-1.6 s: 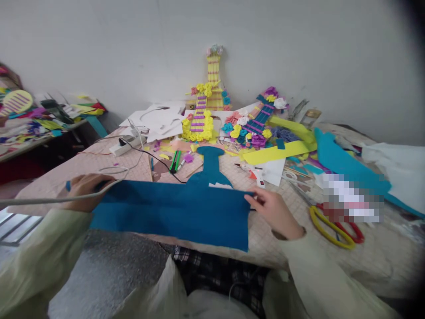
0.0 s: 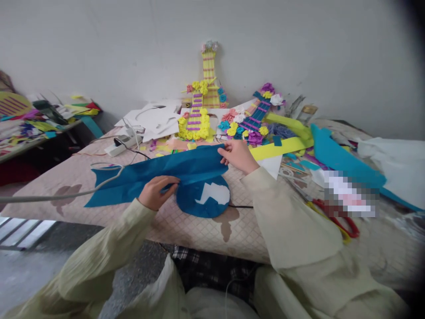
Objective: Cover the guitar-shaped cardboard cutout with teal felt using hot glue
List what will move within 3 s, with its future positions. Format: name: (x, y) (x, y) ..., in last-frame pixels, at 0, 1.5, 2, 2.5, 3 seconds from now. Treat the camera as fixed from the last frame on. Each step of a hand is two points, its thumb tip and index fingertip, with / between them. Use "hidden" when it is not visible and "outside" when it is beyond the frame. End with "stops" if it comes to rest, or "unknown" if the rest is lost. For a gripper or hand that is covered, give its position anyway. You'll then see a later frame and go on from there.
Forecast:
long dark teal felt sheet: (161, 172) (169, 180) (198, 202) (254, 241) (196, 192)
left hand: (176, 188)/(180, 185) (196, 198)/(204, 187) (168, 184)/(179, 177) (184, 149)/(188, 152) (187, 118)/(186, 117)
right hand: (219, 152)/(220, 154) (228, 169)/(229, 170) (265, 215)/(264, 208) unknown

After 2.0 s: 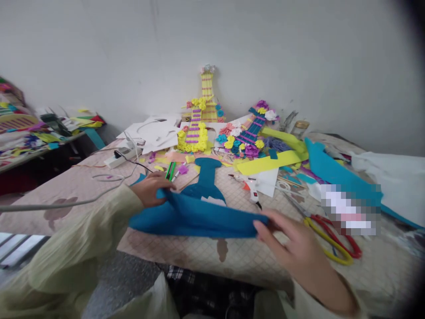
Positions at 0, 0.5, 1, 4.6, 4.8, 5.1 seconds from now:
long dark teal felt sheet: (193, 217) (249, 262) (192, 207) (194, 195) stops
scissors with red and yellow handles: (324, 233) (324, 233) (324, 233) (228, 288) (226, 284) (225, 281)
left hand: (165, 198)/(176, 191) (180, 164)/(184, 166) (185, 132)/(185, 131) (193, 226)/(201, 213) (193, 228)/(204, 215) (193, 229)/(205, 215)

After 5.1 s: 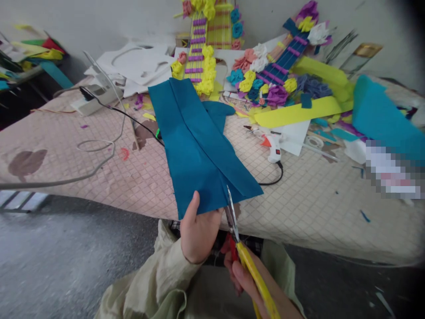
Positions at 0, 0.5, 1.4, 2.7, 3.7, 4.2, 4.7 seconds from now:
long dark teal felt sheet: (199, 150) (198, 150) (198, 150) (199, 153) (198, 157) stops
left hand: (198, 191)/(213, 174) (196, 193)/(208, 175) (195, 193)/(204, 176) (197, 199)/(210, 181) (197, 204)/(213, 186) (200, 210)/(217, 194) (201, 215)/(218, 198)
right hand: (231, 260)/(222, 255) (230, 255)/(221, 259) (231, 255)/(228, 269) unknown

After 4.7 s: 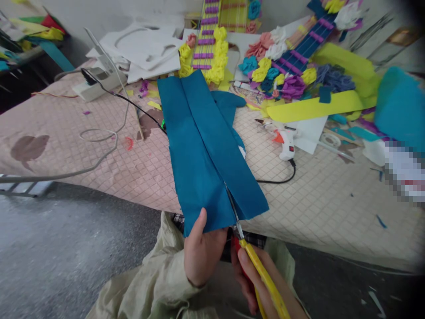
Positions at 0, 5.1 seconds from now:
long dark teal felt sheet: (205, 152) (203, 163)
left hand: (208, 210)/(226, 194) (210, 234)/(218, 215)

